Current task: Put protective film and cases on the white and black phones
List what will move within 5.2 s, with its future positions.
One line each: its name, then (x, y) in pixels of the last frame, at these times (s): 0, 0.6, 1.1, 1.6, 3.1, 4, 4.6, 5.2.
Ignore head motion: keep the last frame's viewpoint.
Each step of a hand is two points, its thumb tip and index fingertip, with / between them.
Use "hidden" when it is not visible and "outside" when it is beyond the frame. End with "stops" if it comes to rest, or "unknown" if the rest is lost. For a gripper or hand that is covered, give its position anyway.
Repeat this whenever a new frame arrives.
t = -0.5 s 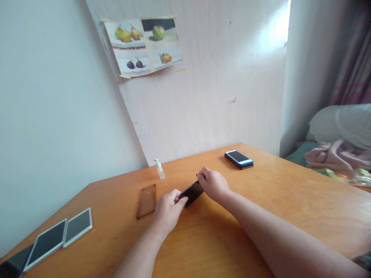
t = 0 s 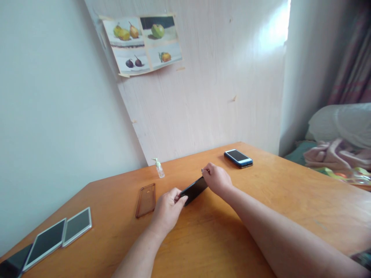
black smartphone: (195, 189) (193, 190) (195, 190) (194, 190) (195, 189) (191, 189) (190, 186) (184, 179)
small white cleaning wipe: (203, 171) (197, 176) (205, 171) (203, 171) (183, 189) (206, 179) (203, 170) (200, 174)
left hand: (185, 198)/(183, 202) (185, 198)/(183, 202) (185, 198)/(183, 202) (185, 198)/(182, 202) (185, 199)/(184, 202) (183, 197)/(181, 200) (181, 192)/(178, 196) (175, 187)/(172, 191)
right hand: (205, 170)/(205, 174) (199, 175)/(198, 178) (206, 169)/(206, 173) (203, 171)/(203, 174) (186, 189)/(186, 192) (206, 180)/(207, 181) (205, 170)/(203, 171) (202, 172)/(202, 175)

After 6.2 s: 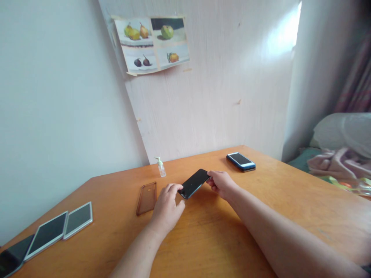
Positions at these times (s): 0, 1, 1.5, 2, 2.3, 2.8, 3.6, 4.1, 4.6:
small white cleaning wipe: (204, 177) (204, 173) (187, 188) (184, 191) (201, 176) (199, 179) (184, 193) stops
left hand: (180, 201)/(184, 189) (185, 195)/(186, 201) (186, 195)/(186, 202) (186, 195)/(187, 202) (186, 197)/(186, 203) (188, 198)/(188, 203) (188, 197)/(186, 205) stops
right hand: (207, 174)/(209, 176) (208, 173)/(206, 172) (191, 186)/(191, 190) (189, 188)/(189, 193) (203, 175)/(203, 179) (201, 176)/(202, 181) (188, 189)/(189, 193) stops

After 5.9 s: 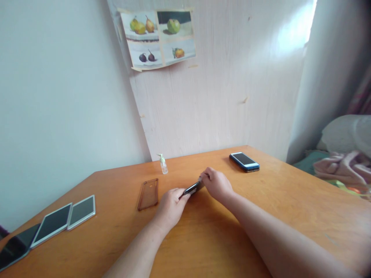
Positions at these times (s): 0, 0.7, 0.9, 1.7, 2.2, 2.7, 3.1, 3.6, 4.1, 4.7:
small white cleaning wipe: (201, 179) (204, 177) (186, 191) (207, 175) (207, 177) (206, 178) (191, 192) (194, 194) (189, 201) (217, 176)
right hand: (204, 175)/(204, 180) (206, 172)/(207, 178) (190, 187)/(191, 191) (209, 170)/(210, 176) (209, 171)/(211, 174) (206, 172)/(207, 178) (192, 184)/(195, 190) (194, 185)/(197, 190) (190, 190)/(193, 196) (215, 170)/(218, 178)

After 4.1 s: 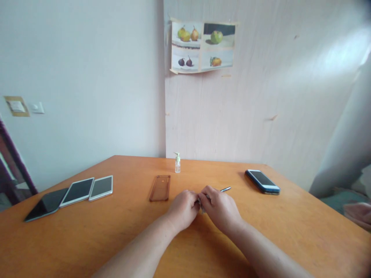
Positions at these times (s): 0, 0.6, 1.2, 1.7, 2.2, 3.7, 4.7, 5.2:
black smartphone: (213, 195) (213, 194) (211, 201) (206, 202) (198, 205) (193, 212) stops
small white cleaning wipe: (201, 205) (231, 188) (224, 197) (218, 203) (213, 217) (205, 202) (200, 189) (190, 208)
left hand: (200, 203)/(201, 210) (200, 201)/(200, 206) (192, 201)/(195, 205) (186, 202)/(193, 197) (184, 193)/(188, 189) (198, 191)/(197, 198) (201, 188)/(199, 193) (188, 177)/(189, 186)
right hand: (203, 194)/(205, 201) (231, 182)/(232, 191) (222, 192)/(223, 197) (218, 197)/(219, 203) (211, 206)/(211, 210) (206, 194)/(205, 187) (200, 194)/(198, 197) (197, 211)/(192, 213)

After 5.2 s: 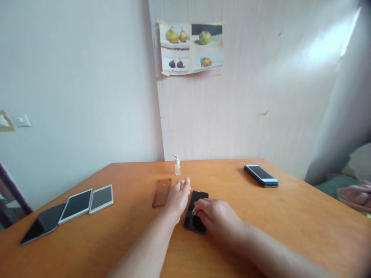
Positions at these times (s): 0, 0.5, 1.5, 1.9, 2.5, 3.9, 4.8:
small white cleaning wipe: (194, 211) (193, 208) (187, 219) (197, 196) (181, 224) (197, 215) (202, 212)
left hand: (190, 179)/(191, 188) (189, 180)/(194, 187) (181, 176)/(190, 183) (181, 175)/(188, 183) (179, 175)/(187, 185) (182, 176)/(190, 186) (182, 176)/(190, 186)
right hand: (201, 213)/(196, 215) (199, 225)/(190, 209) (195, 229)/(186, 217) (198, 206)/(196, 197) (190, 234)/(181, 219) (207, 240)/(198, 214) (210, 237)/(202, 211)

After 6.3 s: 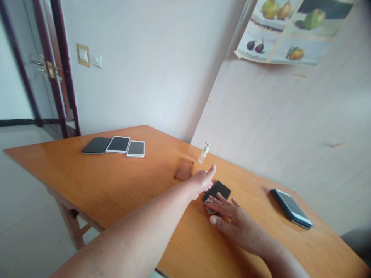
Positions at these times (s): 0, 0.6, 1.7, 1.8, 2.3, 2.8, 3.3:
small white cleaning wipe: (209, 206) (218, 191) (219, 188) (219, 186) (208, 195) (214, 189) (224, 188)
left hand: (215, 165)/(214, 180) (216, 165)/(214, 181) (218, 169)/(216, 182) (218, 169)/(215, 182) (215, 165)/(213, 178) (213, 166)/(212, 179) (228, 201)/(219, 191)
right hand: (215, 218)/(209, 202) (218, 203)/(216, 192) (216, 194)/(216, 188) (214, 191)/(216, 185) (206, 208)/(208, 193) (214, 199)/(213, 189) (226, 194)/(222, 187)

